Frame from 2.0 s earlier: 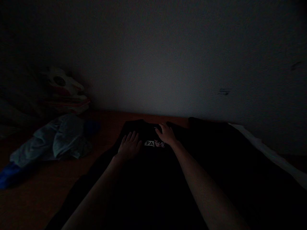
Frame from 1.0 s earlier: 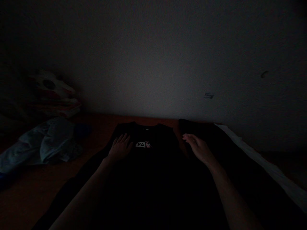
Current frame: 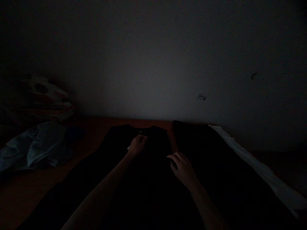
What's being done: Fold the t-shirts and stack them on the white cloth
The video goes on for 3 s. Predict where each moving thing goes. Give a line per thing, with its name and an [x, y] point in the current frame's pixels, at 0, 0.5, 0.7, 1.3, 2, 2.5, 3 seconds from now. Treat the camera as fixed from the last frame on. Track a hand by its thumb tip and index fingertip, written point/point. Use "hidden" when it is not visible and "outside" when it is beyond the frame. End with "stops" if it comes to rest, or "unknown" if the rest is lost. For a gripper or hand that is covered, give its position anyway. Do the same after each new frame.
left hand: [146, 137]/[146, 139] [158, 150]/[159, 148] [167, 164]/[166, 151] [165, 160]/[157, 146] [152, 149]/[149, 140] [140, 141]/[140, 135] unknown
right hand: [173, 162]/[166, 158] [173, 156]/[169, 158] [171, 142]/[167, 139] [157, 137]/[161, 132] [153, 138]/[159, 132] [153, 141]/[154, 137] [150, 153]/[154, 144]

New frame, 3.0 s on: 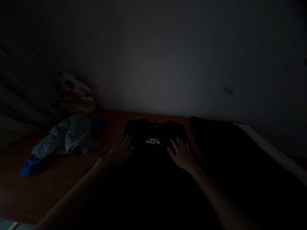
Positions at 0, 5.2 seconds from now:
right hand: [168, 148]/[171, 140] [196, 146]/[199, 152]

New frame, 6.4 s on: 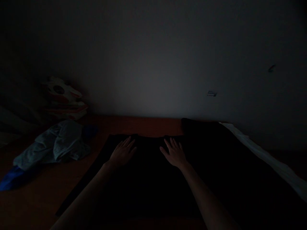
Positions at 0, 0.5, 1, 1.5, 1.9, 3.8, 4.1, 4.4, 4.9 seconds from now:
black t-shirt with chest logo: [144, 176] [144, 176] [144, 176] [144, 176] [140, 180] [230, 167] [234, 168] stops
left hand: [135, 149]/[135, 141] [126, 146]/[126, 139] [121, 145]/[120, 138] [118, 154]/[118, 145] [108, 155]/[113, 147] unknown
right hand: [160, 149]/[165, 141] [170, 144]/[172, 137] [171, 145]/[176, 138] [171, 150]/[176, 142] [172, 153]/[178, 145] [277, 186]/[284, 186] [227, 156]/[227, 149] [228, 159]/[232, 154] [177, 145]/[175, 142]

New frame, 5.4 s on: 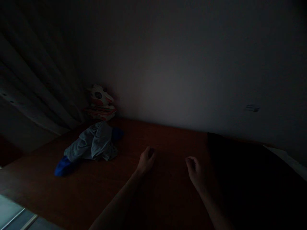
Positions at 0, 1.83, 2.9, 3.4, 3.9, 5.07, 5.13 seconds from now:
grey t-shirt: [94, 143] [208, 155] [190, 168] [177, 171] [177, 160] [174, 161] [174, 160]
blue t-shirt: [65, 166] [145, 156] [106, 144] [102, 149] stops
left hand: [157, 152]/[156, 150] [167, 165]/[165, 160] [124, 144]/[120, 146] [160, 153]/[159, 148] [147, 141]/[148, 143] [154, 149]/[149, 135] [158, 161]/[153, 139]
right hand: [187, 158]/[186, 160] [228, 155]/[211, 144] [203, 158]/[201, 156] [191, 167]/[188, 164] [206, 158]/[206, 153] [206, 155]/[206, 151] [203, 157]/[207, 151]

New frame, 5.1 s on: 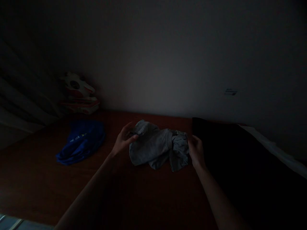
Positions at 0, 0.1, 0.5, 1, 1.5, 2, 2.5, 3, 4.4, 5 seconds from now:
grey t-shirt: [160, 146] [160, 145] [158, 143] [159, 143] [160, 146] [162, 152] [161, 154] [161, 146] [167, 184] [157, 155]
left hand: [137, 135]/[133, 122] [143, 146]/[138, 127] [143, 141]/[143, 138] [129, 128]/[131, 126] [130, 133]/[133, 128] [130, 132]/[131, 135] [140, 143]/[139, 137] [131, 125]/[130, 123] unknown
right hand: [188, 137]/[190, 134] [186, 139]/[190, 133] [168, 152]/[174, 137] [188, 136]/[190, 133] [197, 142]/[195, 142] [187, 138]/[181, 148] [178, 148]/[176, 143] [200, 140]/[200, 126] [223, 170]/[221, 177] [196, 137]/[199, 130]

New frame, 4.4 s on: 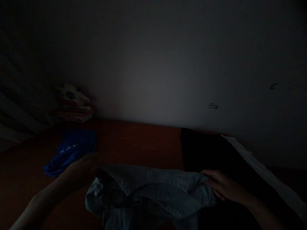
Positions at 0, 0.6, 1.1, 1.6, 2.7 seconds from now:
grey t-shirt: [151, 195] [145, 167] [150, 165] [150, 165] [148, 157]
right hand: [200, 181]/[199, 186] [181, 148]/[185, 141] [190, 164]/[193, 157] [181, 163]/[187, 157] [195, 144]/[196, 142]

